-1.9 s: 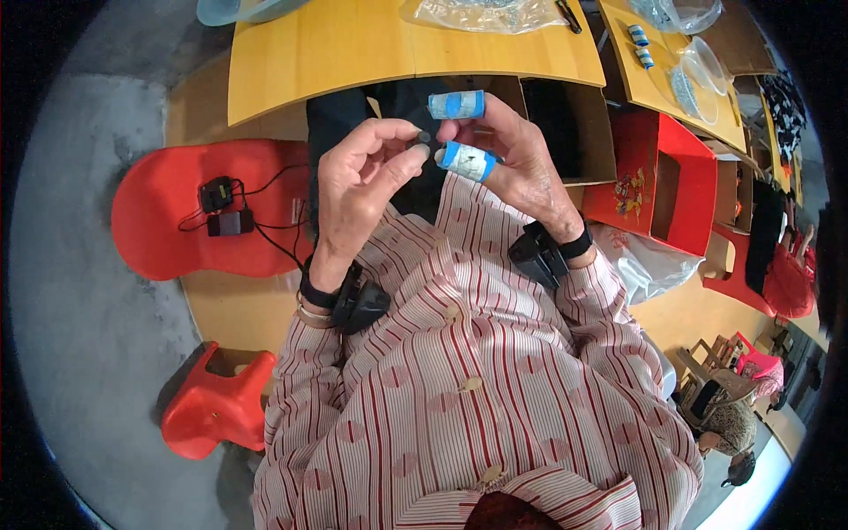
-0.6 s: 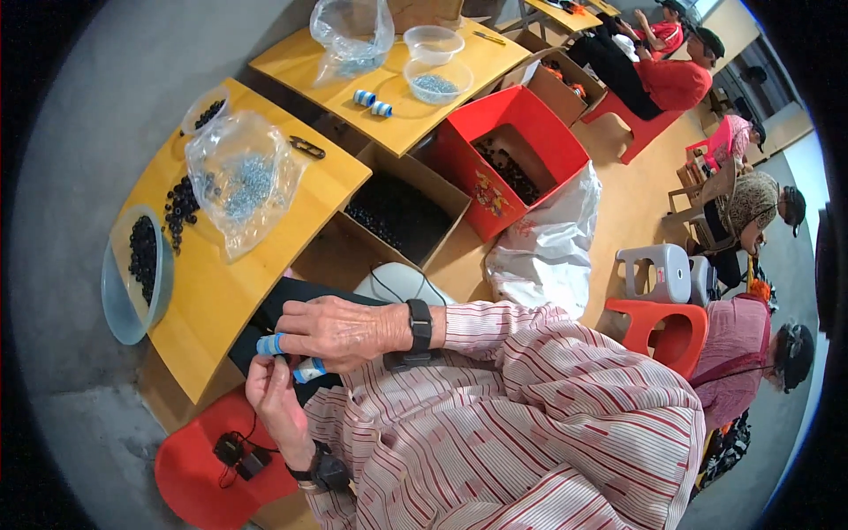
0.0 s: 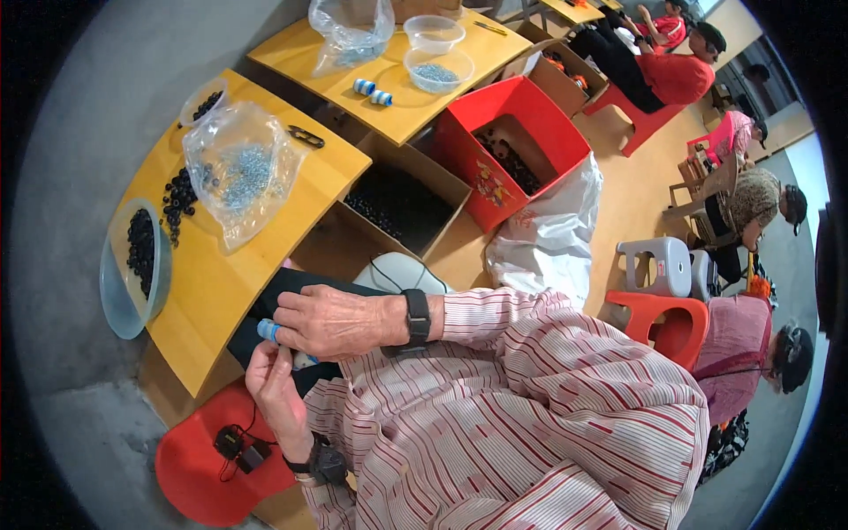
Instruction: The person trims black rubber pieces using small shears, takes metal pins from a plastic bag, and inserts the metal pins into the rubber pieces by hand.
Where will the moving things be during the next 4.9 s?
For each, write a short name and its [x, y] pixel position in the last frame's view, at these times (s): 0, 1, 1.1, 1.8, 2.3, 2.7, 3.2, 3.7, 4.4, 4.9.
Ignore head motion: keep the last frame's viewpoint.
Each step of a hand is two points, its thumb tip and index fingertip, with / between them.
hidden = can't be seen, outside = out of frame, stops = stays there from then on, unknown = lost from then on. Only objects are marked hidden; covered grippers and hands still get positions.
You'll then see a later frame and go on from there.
black rubber piece: hidden [300, 343] [299, 343] [301, 344] [308, 348] [307, 361] [310, 370] [308, 374] hidden hidden
left hand: [279, 350]/[281, 339] [295, 356]/[298, 339] [291, 355]/[297, 338] [291, 352]/[276, 339] [295, 353]/[275, 336] [343, 390]/[287, 330] [343, 391]/[292, 343] [340, 391]/[290, 353] [248, 341]/[235, 324] [191, 297]/[189, 291]
right hand: [307, 347]/[292, 332] [312, 347]/[279, 320] [311, 351]/[279, 322] [318, 355]/[294, 328] [322, 358]/[300, 333] [325, 381]/[306, 342] [328, 380]/[308, 351] [328, 384]/[305, 360] [414, 178]/[408, 164] [429, 231]/[419, 223]

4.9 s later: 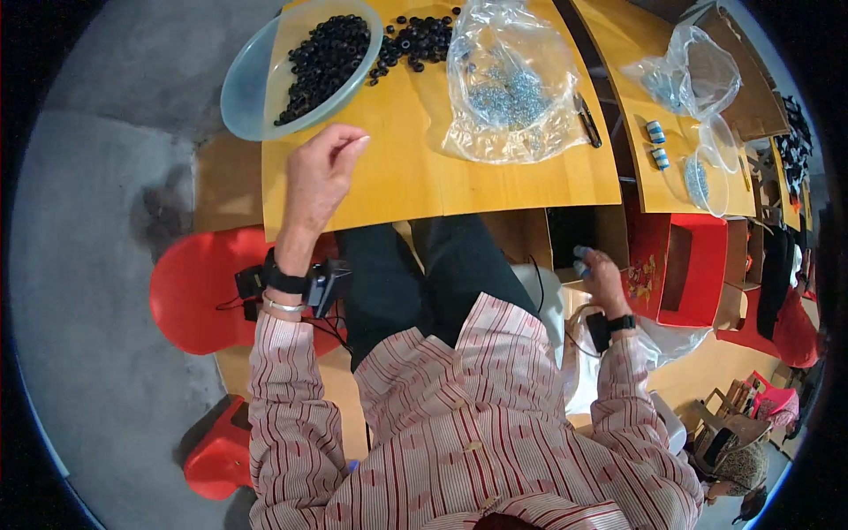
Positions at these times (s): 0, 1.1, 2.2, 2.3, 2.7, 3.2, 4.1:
left hand: [360, 150]/[361, 140] [396, 131]/[402, 106] [400, 144]/[401, 121] [398, 154]/[398, 130] [394, 167]/[393, 147] [397, 174]/[399, 156] [396, 176]/[397, 161]
right hand: [581, 268]/[580, 255] [565, 293]/[561, 274] [562, 163]/[561, 147] [555, 153]/[555, 140] [547, 154]/[550, 133] [556, 145]/[558, 131] [552, 148]/[545, 128]

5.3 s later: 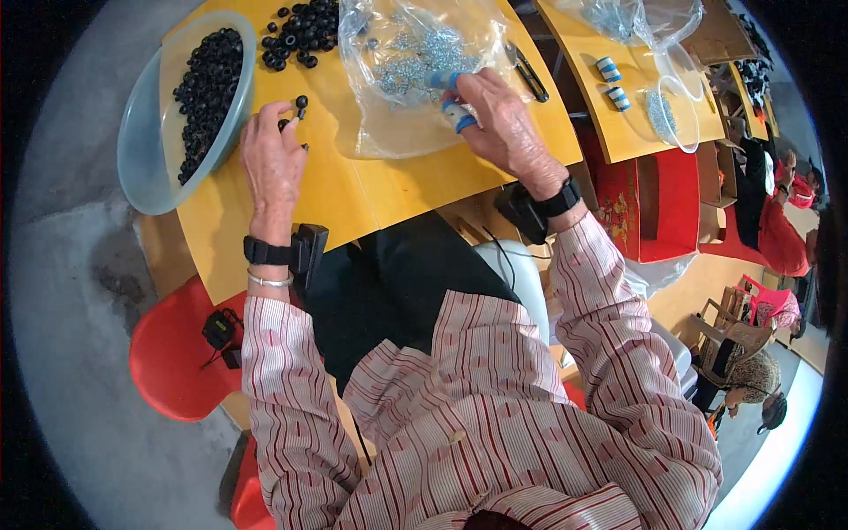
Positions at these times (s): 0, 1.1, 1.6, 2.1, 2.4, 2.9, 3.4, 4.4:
black rubber piece: [284, 126] hidden hidden hidden hidden hidden [344, 313] hidden
left hand: [290, 127]/[284, 109] [337, 176]/[333, 174] [337, 176]/[333, 174] [316, 181]/[315, 171] [315, 176]/[313, 165] [287, 230]/[296, 203] [308, 329]/[343, 297] [372, 300]/[390, 291]
right hand: [465, 118]/[459, 99] [435, 126]/[417, 107] [428, 112]/[410, 95] [388, 113]/[375, 98] [384, 105]/[379, 90] [420, 179]/[409, 141] [422, 243]/[396, 209] [406, 295]/[373, 286]

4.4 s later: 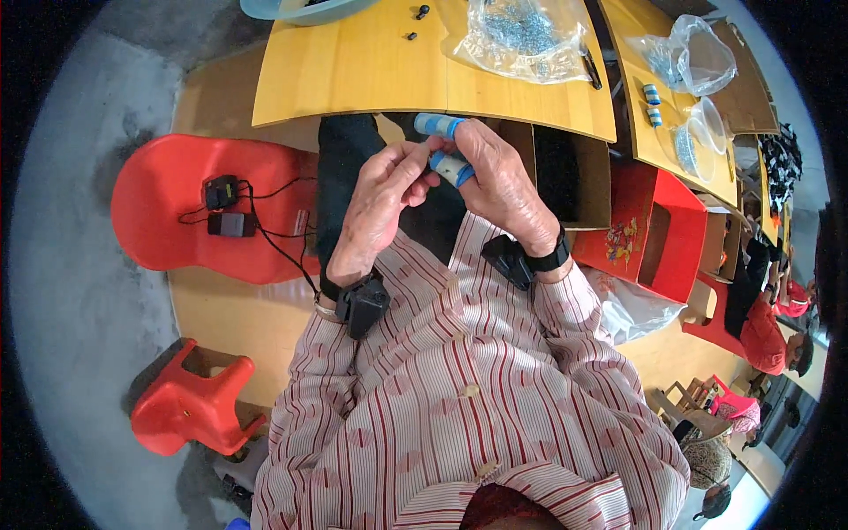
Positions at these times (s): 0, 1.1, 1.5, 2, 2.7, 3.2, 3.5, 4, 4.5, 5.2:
black rubber piece: hidden [446, 205] [447, 203] [446, 198] [452, 199] [422, 193] [408, 191] [390, 188] [384, 178] [395, 109]
small black rubber plug: [411, 36] [411, 36] [411, 36] [411, 36] [411, 36] [411, 36] [411, 36] [411, 36] [413, 60] [420, 118]
small metal pin: hidden hidden [465, 198] [467, 195] [465, 207] [426, 195] [409, 190] [389, 185] [385, 175] [395, 106]
left hand: [422, 149]/[436, 158] [438, 186]/[452, 191] [424, 184]/[444, 186] [427, 193]/[447, 179] [433, 192]/[459, 185] [426, 185]/[445, 184] [426, 196]/[434, 184] [390, 191]/[396, 179] [385, 182]/[388, 168] [394, 116]/[390, 103]
right hand: [452, 162]/[434, 129] [470, 191]/[470, 144] [483, 197]/[489, 145] [494, 189]/[498, 146] [477, 216]/[481, 164] [470, 215]/[462, 181] [455, 209]/[437, 179] [445, 61]/[437, 47] [428, 46]/[410, 36] [430, 124]/[421, 92]

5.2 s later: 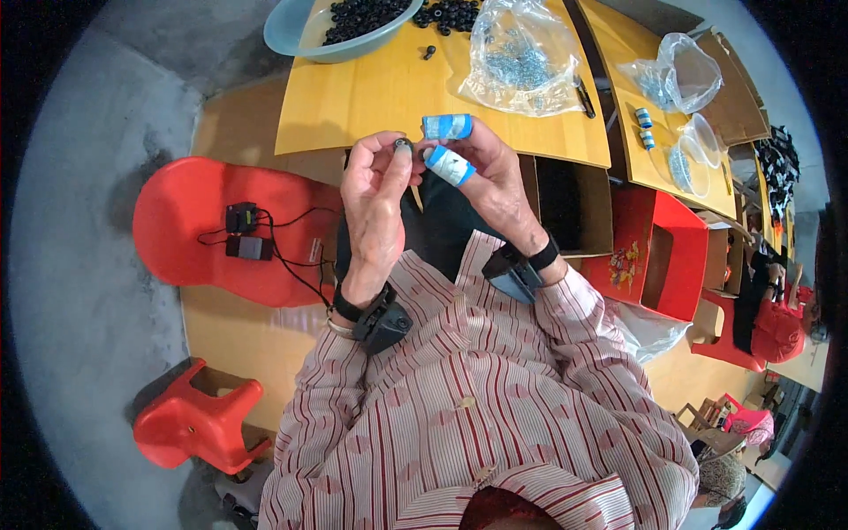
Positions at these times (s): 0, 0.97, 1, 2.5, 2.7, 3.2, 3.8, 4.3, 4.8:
black rubber piece: [403, 144] [410, 151] [410, 151] [447, 178] [446, 178] [447, 181] hidden hidden hidden
small black rubber plug: [424, 152] [428, 170] [429, 169] [457, 168] [457, 169] [456, 174] hidden hidden hidden
left hand: [402, 151]/[399, 139] [412, 158]/[404, 141] [414, 159]/[405, 142] [453, 188]/[446, 169] [452, 187]/[444, 169] [446, 191]/[440, 171] [444, 195]/[439, 178] [452, 190]/[452, 183] [453, 195]/[454, 195]
right hand: [433, 157]/[425, 129] [437, 185]/[435, 140] [437, 184]/[436, 140] [464, 174]/[459, 143] [465, 178]/[461, 143] [474, 183]/[471, 159] [463, 191]/[461, 163] [461, 203]/[453, 161] [462, 210]/[462, 178]

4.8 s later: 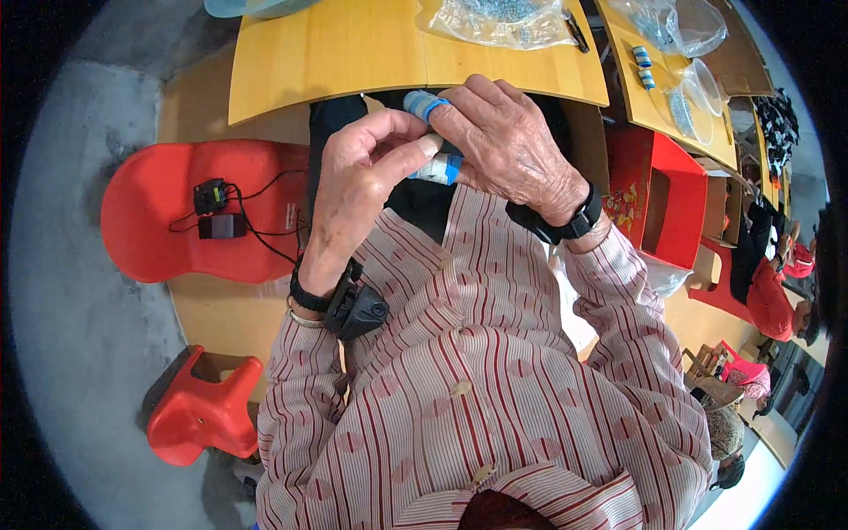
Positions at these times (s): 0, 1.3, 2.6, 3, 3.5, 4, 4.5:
black rubber piece: hidden [434, 145] [430, 156] [432, 168] [426, 179] [422, 186] [422, 191]
left hand: [430, 143]/[432, 142] [420, 142]/[425, 147] [433, 180]/[417, 151] [440, 214]/[440, 115] [432, 209]/[434, 129] [438, 219]/[436, 132] [437, 224]/[430, 144]
right hand: [443, 158]/[440, 122] [436, 164]/[440, 125] [443, 166]/[443, 140] [434, 182]/[445, 146] [429, 189]/[437, 161] [431, 190]/[439, 167] [429, 193]/[438, 174]

